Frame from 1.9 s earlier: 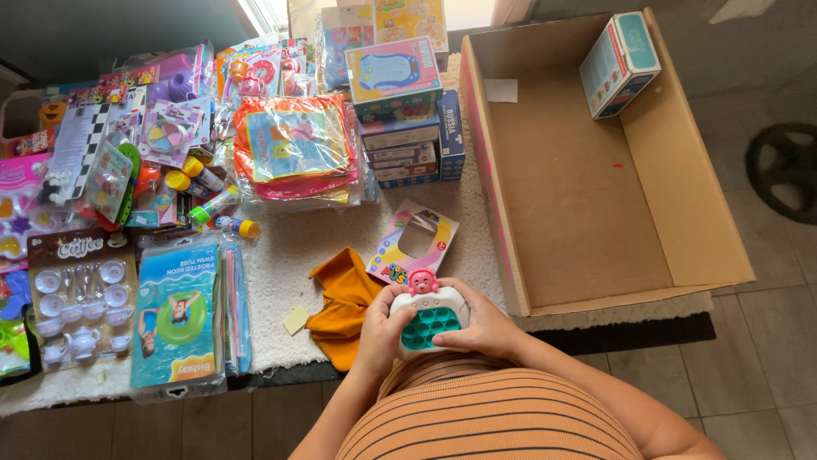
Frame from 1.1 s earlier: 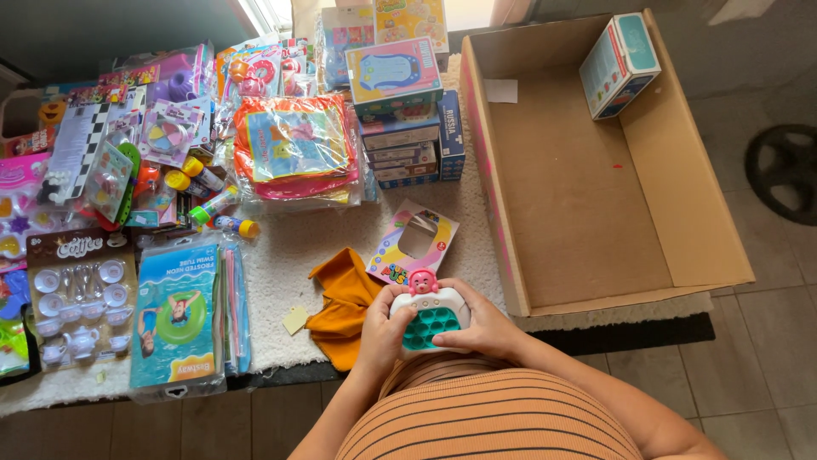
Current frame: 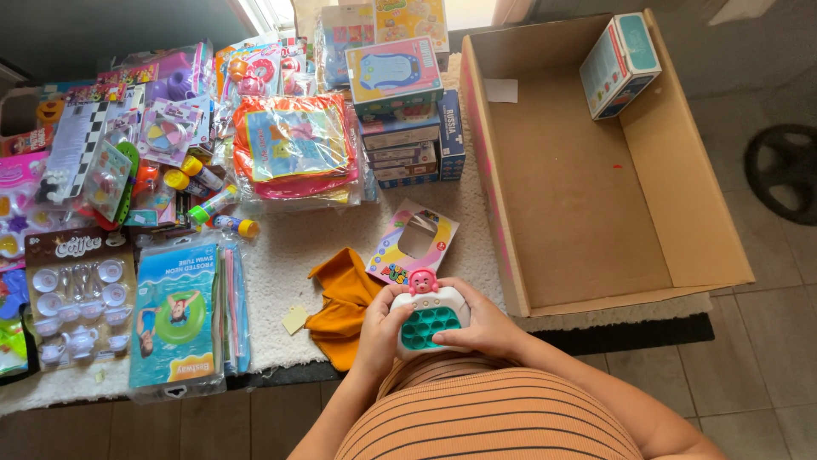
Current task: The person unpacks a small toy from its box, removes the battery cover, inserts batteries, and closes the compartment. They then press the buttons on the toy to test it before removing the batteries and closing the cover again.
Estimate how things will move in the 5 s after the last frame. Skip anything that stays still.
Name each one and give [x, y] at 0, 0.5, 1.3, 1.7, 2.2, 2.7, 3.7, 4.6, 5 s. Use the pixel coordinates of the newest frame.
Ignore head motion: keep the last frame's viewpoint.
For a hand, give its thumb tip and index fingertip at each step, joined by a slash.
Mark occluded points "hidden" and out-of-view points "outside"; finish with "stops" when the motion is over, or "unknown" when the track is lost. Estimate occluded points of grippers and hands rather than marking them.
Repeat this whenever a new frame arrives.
left hand: [411, 306]/[412, 291] [414, 309]/[413, 292] [412, 310]/[411, 294] [408, 308]/[414, 294] [408, 308]/[414, 294] [397, 291]/[412, 289] [432, 327]/[416, 273] [434, 313]/[425, 289] [411, 304]/[422, 280]
right hand: [433, 345]/[430, 291] [433, 346]/[429, 291] [432, 345]/[429, 293] [436, 339]/[429, 291] [451, 328]/[432, 289] [455, 286]/[437, 285] [437, 334]/[428, 292] [432, 340]/[429, 293] [434, 346]/[426, 294]

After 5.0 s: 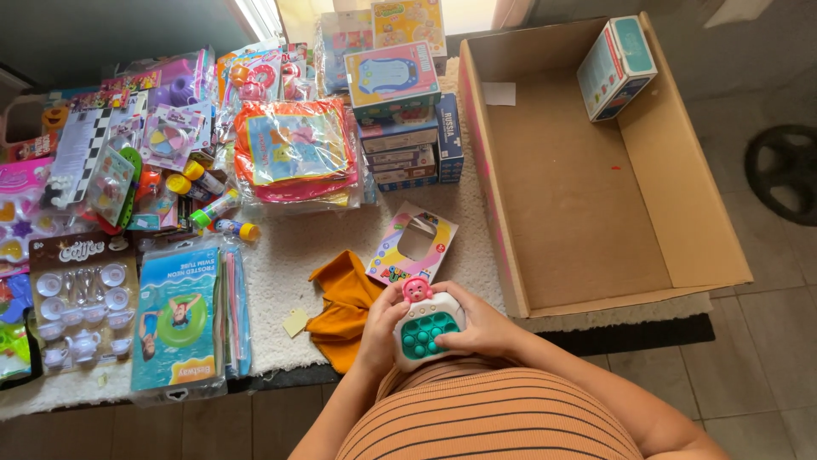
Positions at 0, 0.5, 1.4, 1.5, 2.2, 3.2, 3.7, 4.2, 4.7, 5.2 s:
white pop-it game toy with pink bear: [428, 326] [426, 326] [429, 324] [429, 324] [432, 319] [431, 303] [431, 303] [459, 277] [472, 283] [469, 300]
left hand: [410, 303]/[422, 280] [403, 295]/[423, 278] [434, 338]/[419, 272] [432, 342]/[417, 268] [432, 349]/[409, 261] [404, 306]/[415, 281] [404, 304]/[416, 280] [456, 339]/[448, 288] [442, 335]/[443, 330] [449, 317]/[451, 308]
right hand: [433, 345]/[426, 294] [442, 352]/[424, 297] [431, 339]/[424, 291] [433, 333]/[426, 294] [442, 291]/[424, 289] [461, 278]/[442, 271] [461, 279]/[443, 272] [491, 265]/[432, 263] [522, 257]/[434, 272] [511, 263]/[423, 304]

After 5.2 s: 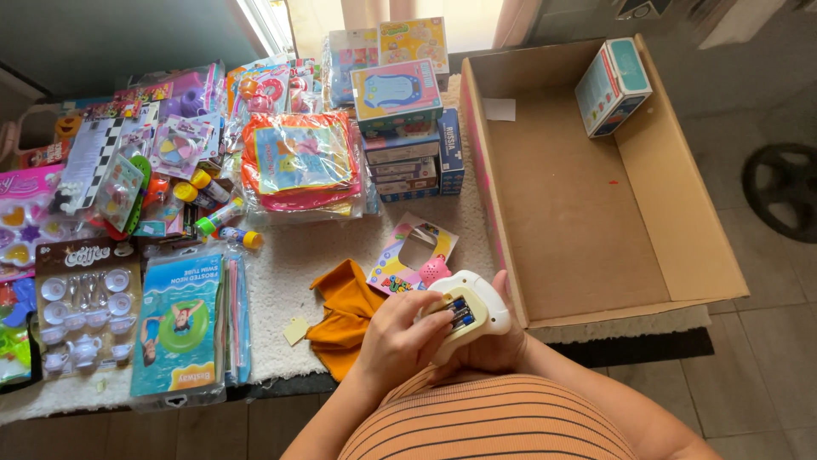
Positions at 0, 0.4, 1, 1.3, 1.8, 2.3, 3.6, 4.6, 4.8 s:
white pop-it game toy with pink bear: [467, 308] [466, 324] [465, 327] [466, 328] [455, 323] [458, 307] [449, 317] [449, 302] [446, 300]
small blue and black battery: [460, 313] [458, 326] [434, 317] [423, 313] [404, 306] hidden hidden [274, 272] [272, 273]
small blue and black battery: [454, 304] hidden hidden hidden [442, 316] [445, 306] hidden [281, 266] [274, 277]
small blue and black battery: [463, 321] [461, 331] [457, 333] [455, 333] [451, 333] [451, 318] [425, 313] hidden hidden
left hand: [448, 324]/[449, 315] [446, 321]/[451, 313] [444, 325]/[450, 324] [443, 339]/[451, 329] [394, 303]/[395, 295] [447, 335]/[445, 315] [428, 319]/[420, 309] [284, 266]/[291, 278] [277, 278]/[272, 283]
right hand: [509, 273]/[422, 312] [483, 279]/[420, 324] [474, 284]/[428, 319] [471, 291]/[437, 322] [480, 281]/[414, 319] [485, 281]/[428, 303] [469, 289]/[431, 309] [471, 268]/[421, 291] [468, 267]/[419, 289]

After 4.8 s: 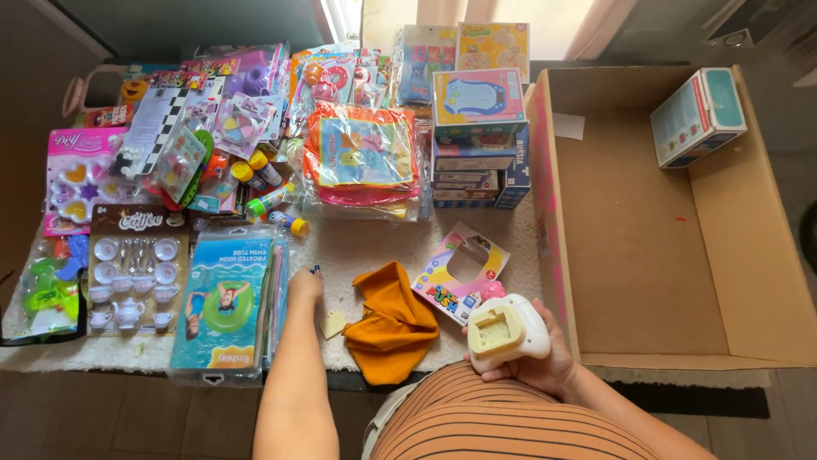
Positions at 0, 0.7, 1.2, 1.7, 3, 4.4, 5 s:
white pop-it game toy with pink bear: [507, 330] [497, 333] [507, 342] [512, 347] [513, 347] [505, 348] [505, 346]
cream battery cover: [333, 325] [337, 322] [382, 285] [519, 357] [520, 356] [504, 351] [499, 354]
left hand: [318, 271]/[312, 276] [336, 330]/[331, 310] [373, 285]/[367, 276] [506, 348]/[506, 332] [505, 352]/[508, 336] [338, 302]/[340, 304] [472, 337]/[473, 333]
right hand: [536, 300]/[476, 312] [529, 312]/[473, 308] [546, 313]/[482, 312] [543, 323]/[488, 326] [534, 325]/[489, 328] [540, 320]/[481, 321] [534, 331]/[486, 323]

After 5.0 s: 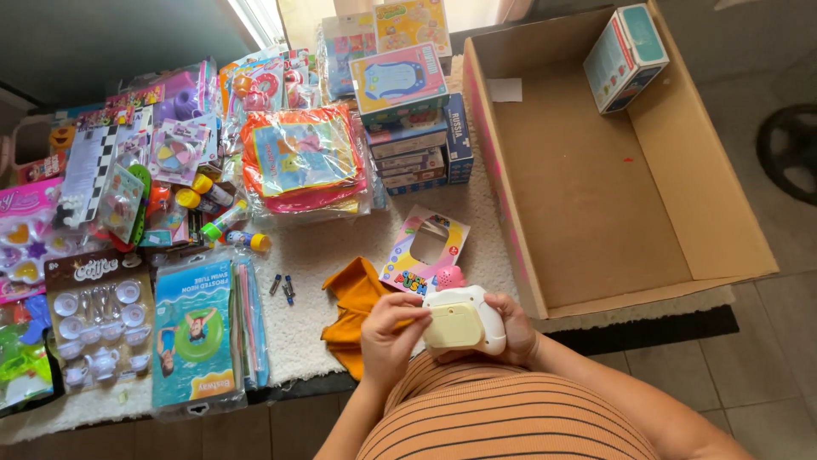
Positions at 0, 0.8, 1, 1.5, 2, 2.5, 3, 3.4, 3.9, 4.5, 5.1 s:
left hand: [424, 315]/[424, 311] [446, 319]/[452, 312] [449, 319]/[454, 312] [450, 324]/[450, 323] [450, 324]/[445, 323] stops
right hand: [485, 296]/[442, 299] [485, 299]/[449, 307] [484, 299]/[448, 308] [483, 301]/[446, 312] [481, 303]/[445, 312] [479, 310]/[443, 322] stops

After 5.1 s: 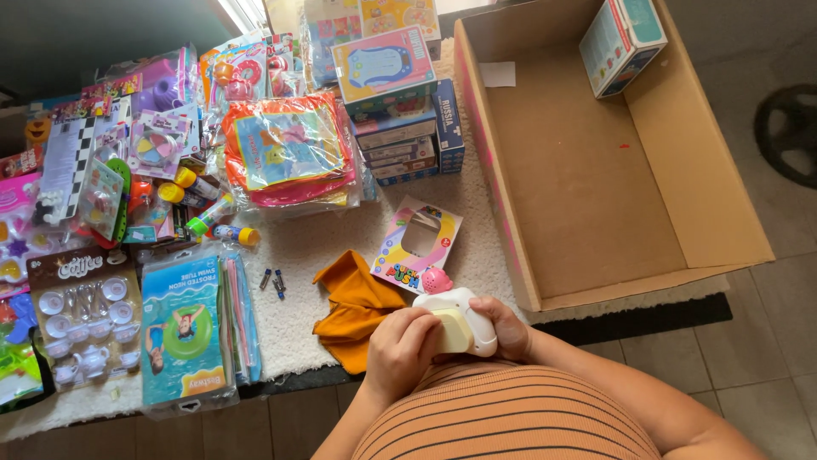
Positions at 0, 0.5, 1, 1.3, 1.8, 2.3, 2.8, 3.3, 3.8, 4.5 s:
white pop-it game toy with pink bear: [456, 319] [455, 319] [455, 319] [456, 319] [457, 318] [457, 318] [457, 320] [458, 323] [450, 297] [447, 309]
cream battery cover: [452, 331] [451, 329] [452, 329] [452, 329] [454, 328] [454, 327] [454, 330] [448, 331] [445, 305] [434, 320]
left hand: [436, 323]/[434, 321] [427, 317]/[433, 316] [432, 321]/[432, 319] [434, 320]/[431, 320] [438, 324]/[437, 314] [435, 318]/[432, 317] [431, 327]/[438, 319] [440, 325]/[431, 323] [406, 298]/[408, 289] [425, 320]/[426, 326]
right hand: [471, 303]/[439, 317] [470, 301]/[438, 316] [469, 300]/[438, 314] [470, 300]/[439, 314] [473, 300]/[442, 313] [473, 300]/[440, 314] [471, 298]/[439, 313] [454, 278]/[428, 313] [471, 266]/[431, 284] [467, 324]/[443, 269]

